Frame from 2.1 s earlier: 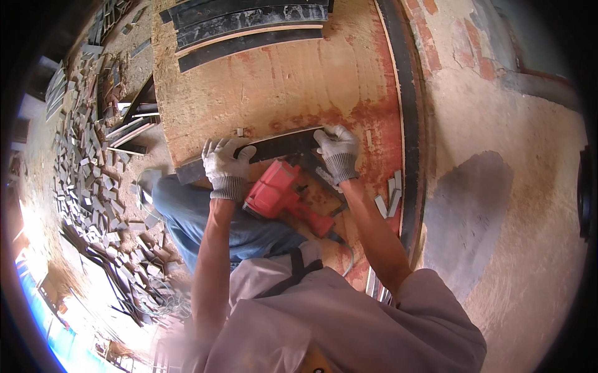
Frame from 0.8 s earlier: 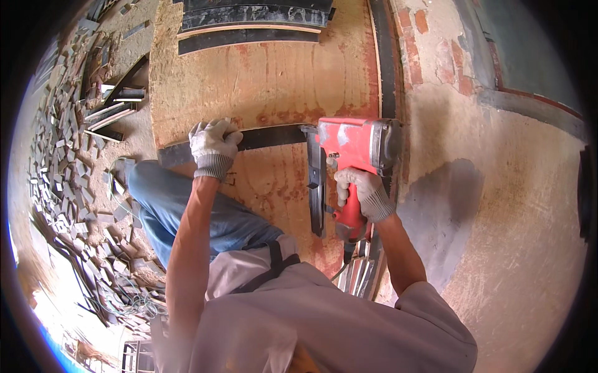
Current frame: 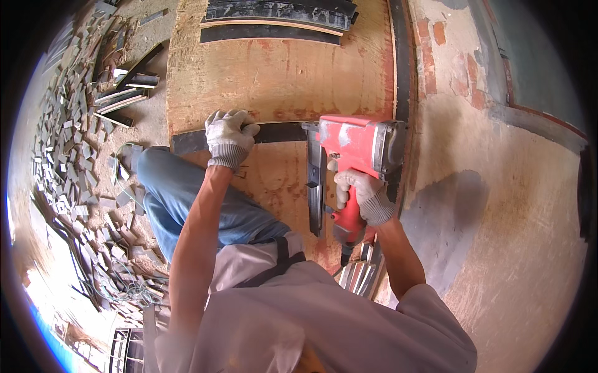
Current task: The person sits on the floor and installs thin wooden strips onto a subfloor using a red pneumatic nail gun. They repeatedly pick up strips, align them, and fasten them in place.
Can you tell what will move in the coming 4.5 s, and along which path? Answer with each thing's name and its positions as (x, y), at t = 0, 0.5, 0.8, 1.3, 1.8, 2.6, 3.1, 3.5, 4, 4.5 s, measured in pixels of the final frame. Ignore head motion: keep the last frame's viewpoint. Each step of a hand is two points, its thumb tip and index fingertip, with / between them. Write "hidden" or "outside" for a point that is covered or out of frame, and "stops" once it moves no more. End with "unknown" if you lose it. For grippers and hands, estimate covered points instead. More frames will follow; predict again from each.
red pneumatic nail gun: (349, 163) (331, 160) (331, 166) (341, 185) (327, 187) (318, 187) (293, 178) stops
bundle of black-faced wooden strips: (245, 134) (240, 134) (241, 129) (296, 133) (304, 132) (298, 132) (121, 70) (131, 56) stops
bundle of black-faced wooden strips: (278, 11) (278, 11) (278, 11) (278, 11) (278, 11) (278, 11) (278, 11) (278, 11) (264, 14) (234, 75)
left hand: (254, 127)/(249, 124) (255, 127)/(250, 125) (196, 120)/(176, 129) (238, 146)/(235, 150) (253, 169)/(243, 152) (246, 155)/(238, 148) (172, 138)/(174, 128) (238, 149)/(225, 120) (236, 149)/(222, 122) (218, 137)/(192, 121)
right hand: (340, 174)/(333, 171) (322, 173)/(317, 177) (323, 177)/(317, 178) (331, 196)/(333, 210) (318, 200)/(318, 208) (309, 211)/(308, 205) (285, 192)/(306, 168) (321, 53)/(340, 26) (316, 37)/(319, 15) (295, 88)/(293, 73)

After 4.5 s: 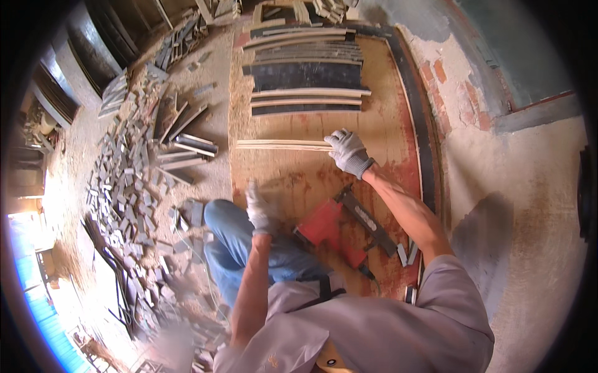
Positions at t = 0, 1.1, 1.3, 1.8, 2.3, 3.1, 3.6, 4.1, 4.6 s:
bundle of black-faced wooden strips: (285, 145) (315, 188) (312, 188) (307, 187) (304, 188) stops
left hand: (275, 194)/(254, 180) (242, 183)/(241, 184) (241, 184)/(239, 184) (243, 185)/(241, 188) (249, 196)/(240, 193) stops
right hand: (334, 152)/(330, 140) (376, 173)/(378, 171) (373, 177)/(372, 176) (361, 175)/(362, 173) stops

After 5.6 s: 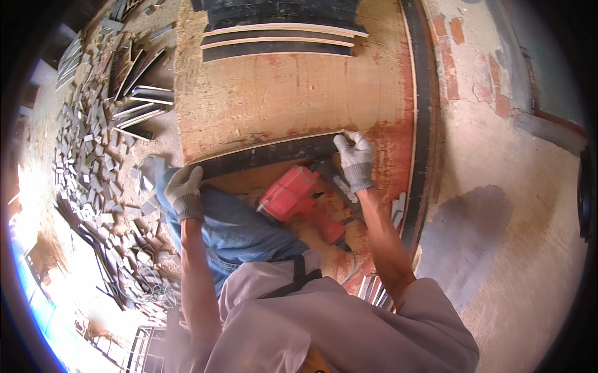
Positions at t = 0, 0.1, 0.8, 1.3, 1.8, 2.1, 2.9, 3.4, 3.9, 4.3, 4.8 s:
red pneumatic nail gun: (304, 200) (304, 200) (304, 200) (312, 201) (385, 179) (383, 175) (364, 177) (346, 181) (357, 192) (348, 208) (348, 209)
bundle of black-faced wooden strips: (266, 153) (266, 153) (269, 146) (272, 141) (277, 139) (276, 140) (268, 142) (266, 142) (292, 132) (320, 139) (323, 137)
left hand: (197, 168)/(193, 165) (197, 168)/(192, 164) (266, 145)/(263, 141) (263, 142)/(261, 143) (265, 141)/(263, 143) (266, 141)/(263, 144) (267, 143)/(264, 144) (266, 143)/(258, 139) (207, 153)/(206, 169) (248, 165)/(257, 168) (249, 164)/(258, 166)
right hand: (337, 136)/(339, 133) (337, 136)/(340, 134) (337, 154)/(351, 141) (304, 217)/(326, 189) (379, 184)/(377, 191) (376, 180)/(371, 178) (358, 183)/(351, 181) (339, 186)/(333, 184) (352, 196)/(349, 200) (341, 214)/(344, 225) (339, 215)/(334, 213)

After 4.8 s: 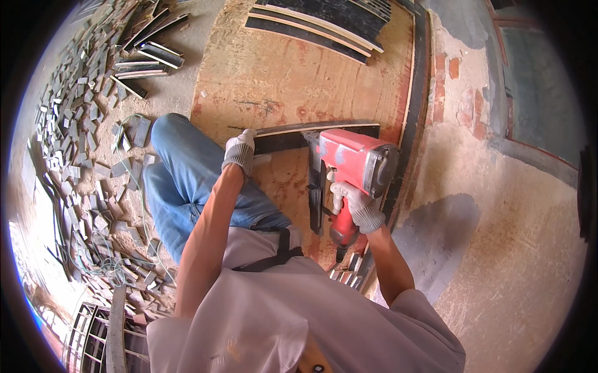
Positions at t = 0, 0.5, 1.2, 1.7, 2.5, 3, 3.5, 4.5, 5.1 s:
red pneumatic nail gun: (349, 175) (331, 175) (334, 182) (305, 174) (299, 174) stops
bundle of black-faced wooden strips: (311, 134) (312, 129) (299, 120) (168, 33) (169, 40) stops
pile of black-faced wooden strips: (320, 12) (320, 12) (320, 12) (320, 12) (320, 12) (312, 4) (297, 47) (315, 45) (315, 45)
black-faced wooden strip: hidden hidden hidden (305, 38) (305, 38) (305, 38) (284, 90) (275, 113) (272, 115)
left hand: (251, 130)/(257, 136) (252, 130)/(257, 136) (228, 120)/(237, 124) (247, 123)/(233, 98) (265, 118)/(244, 88) (268, 109)/(254, 85) (268, 102)/(241, 81) (217, 113)/(214, 93) (208, 115)/(207, 106)
right hand: (335, 184)/(329, 183) (319, 187)/(312, 183) (312, 197)/(323, 180) (298, 179)/(311, 173) (333, 14)/(350, 7) outside outside/(315, 4) (341, 116)/(352, 100) (342, 115)/(349, 103)

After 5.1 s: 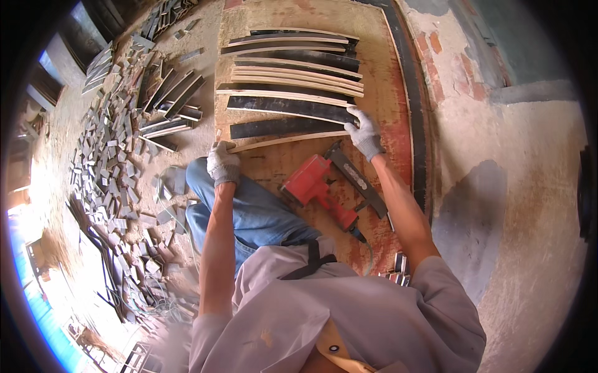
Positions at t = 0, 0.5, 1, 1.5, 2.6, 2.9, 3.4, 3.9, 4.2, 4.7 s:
black-faced wooden strip: (292, 107) (295, 110) (296, 141) (292, 147) (290, 149) (291, 150) (294, 147) (293, 145) (288, 139) (293, 149)
left hand: (233, 151)/(231, 144) (230, 144)/(224, 142) (228, 147)/(224, 149) (233, 148)/(225, 147) (224, 153)/(219, 152) (224, 152)/(220, 152) (232, 147)/(225, 145) (233, 139)/(218, 129) (231, 140)/(222, 129) (232, 156)/(221, 144)
right hand: (348, 123)/(351, 111) (358, 100)/(358, 104) (363, 133)/(360, 133) (351, 135)/(350, 135) (345, 142)/(347, 137) (348, 145)/(350, 136) (356, 150)/(359, 138) (359, 145)/(356, 143) (351, 136)/(351, 132) (351, 143)/(352, 137)

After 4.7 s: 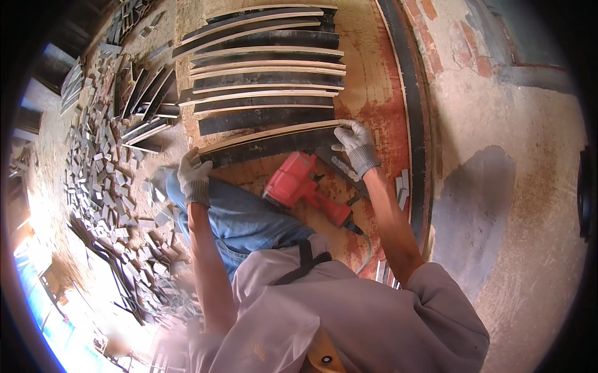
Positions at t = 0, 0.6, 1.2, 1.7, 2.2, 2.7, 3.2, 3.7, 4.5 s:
red pneumatic nail gun: (306, 185) (306, 185) (306, 185) (306, 185) (306, 185) (306, 185) (306, 185) (306, 185) (388, 163)
left hand: (208, 163)/(194, 150) (208, 161)/(197, 155) (208, 161)/(198, 158) (206, 164)/(197, 159) (212, 160)/(197, 150) (299, 153)/(287, 127) (298, 150)/(287, 127) (293, 130)/(291, 127) (294, 129)/(293, 129)
right hand: (335, 129)/(336, 121) (339, 129)/(338, 121) (336, 127)/(337, 120) (336, 126)/(337, 123) (336, 127)/(337, 125) (336, 128)/(337, 125) (335, 127)/(335, 125) (332, 153)/(344, 135) (379, 177)/(383, 187)

